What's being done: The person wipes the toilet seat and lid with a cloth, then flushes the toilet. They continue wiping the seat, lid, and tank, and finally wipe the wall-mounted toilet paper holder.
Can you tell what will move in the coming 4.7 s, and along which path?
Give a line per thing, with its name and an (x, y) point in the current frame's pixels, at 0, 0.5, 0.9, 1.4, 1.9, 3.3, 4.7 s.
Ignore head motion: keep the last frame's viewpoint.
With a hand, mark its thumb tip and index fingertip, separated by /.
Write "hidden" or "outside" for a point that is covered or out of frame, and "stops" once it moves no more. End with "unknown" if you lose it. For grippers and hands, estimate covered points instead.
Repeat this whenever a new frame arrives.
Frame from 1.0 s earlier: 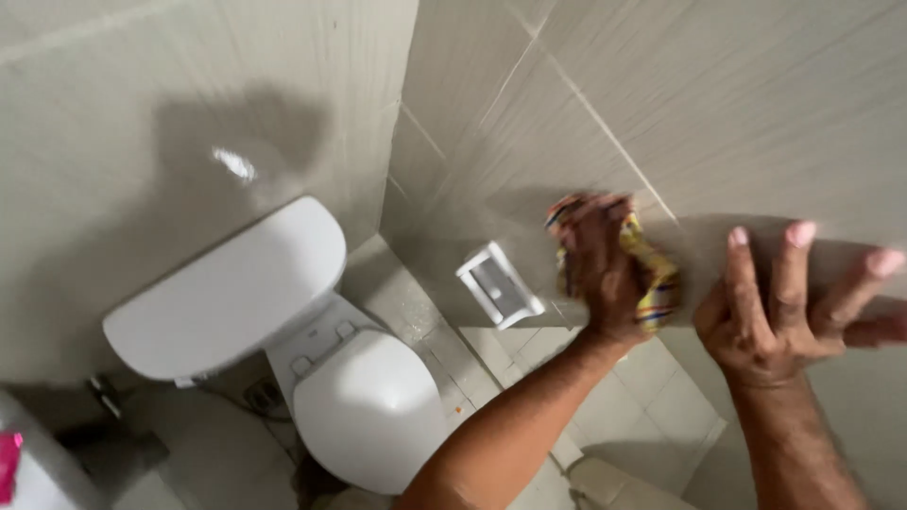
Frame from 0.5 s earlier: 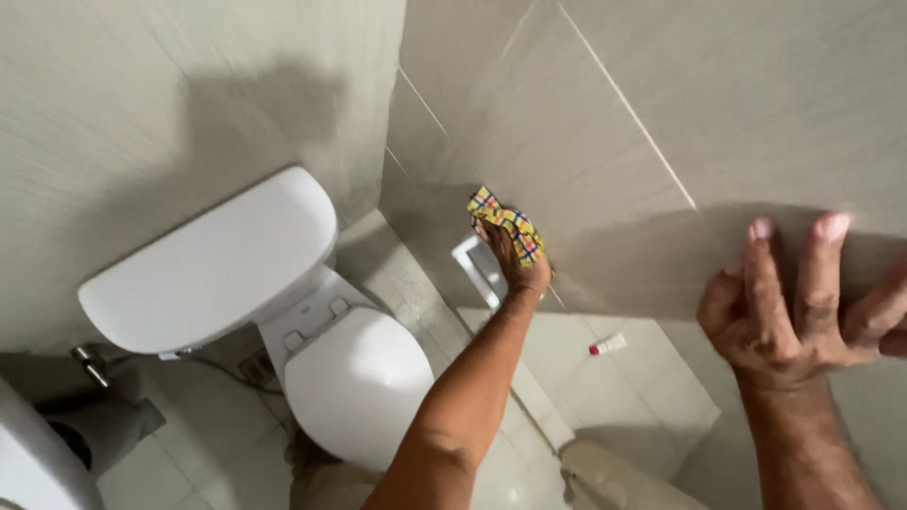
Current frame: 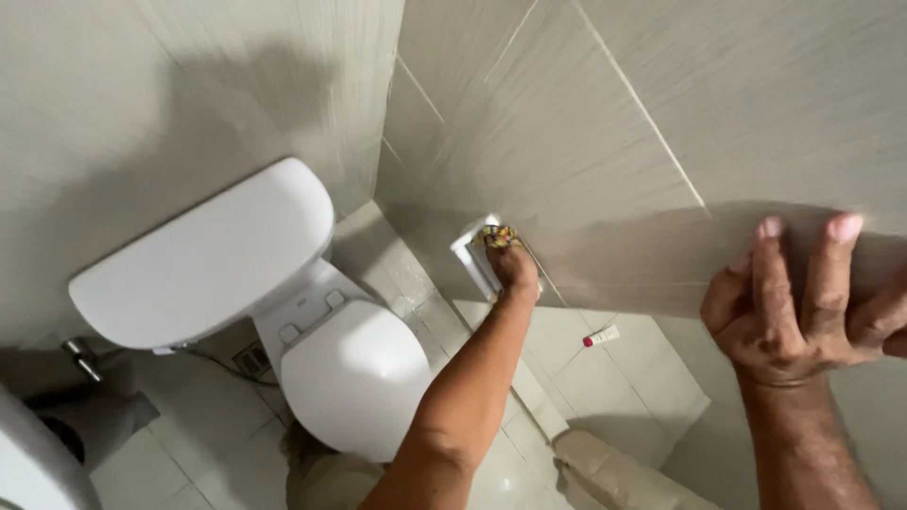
yellow plaid cloth: (497, 238) (470, 223) (470, 254) (469, 247) (469, 270) (487, 281) (506, 285)
left hand: (501, 246)/(493, 236) (473, 249)/(474, 226) (463, 253)/(461, 248) (467, 259)/(453, 244) (449, 262)/(459, 260) (459, 271)/(480, 259) (495, 289)/(497, 282)
right hand: (748, 261)/(762, 227) (745, 266)/(756, 227) (746, 263)/(757, 226) (747, 262)/(759, 223) (755, 260)/(768, 224) (745, 265)/(755, 222) (747, 249)/(748, 202)

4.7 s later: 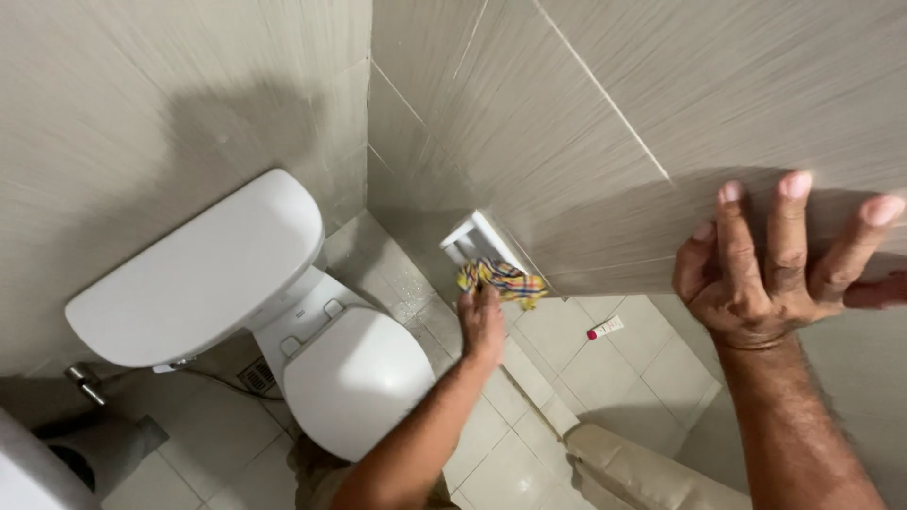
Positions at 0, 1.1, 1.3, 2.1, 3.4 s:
yellow plaid cloth: (502, 280) (499, 266) (495, 268) (477, 256) (541, 273)
left hand: (491, 285)/(493, 278) (519, 297)/(512, 281) (517, 304)/(505, 292) (513, 302)/(499, 273) (570, 291)/(575, 293)
right hand: (725, 230)/(724, 184) (714, 221)/(722, 177) (711, 222)/(719, 178) (712, 231)/(696, 195) (708, 227)/(695, 189)

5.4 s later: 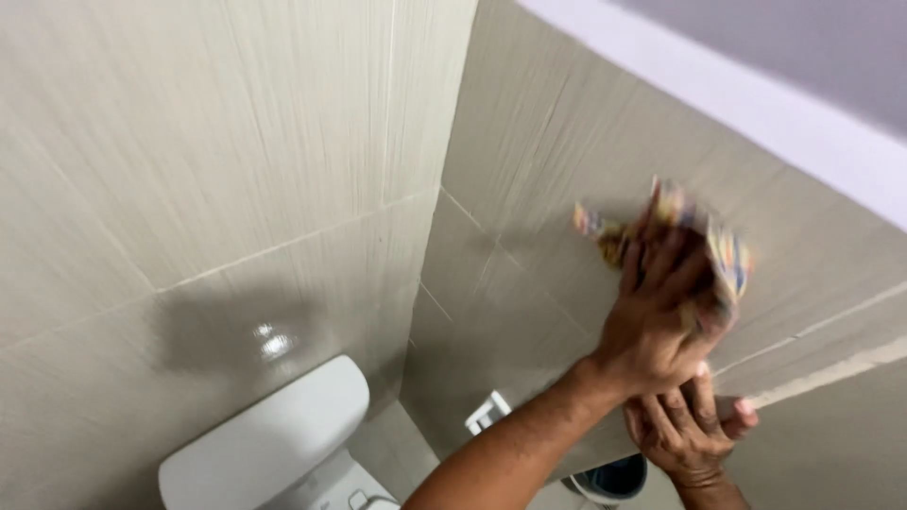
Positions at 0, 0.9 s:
left hand: (705, 322)/(701, 265) outside

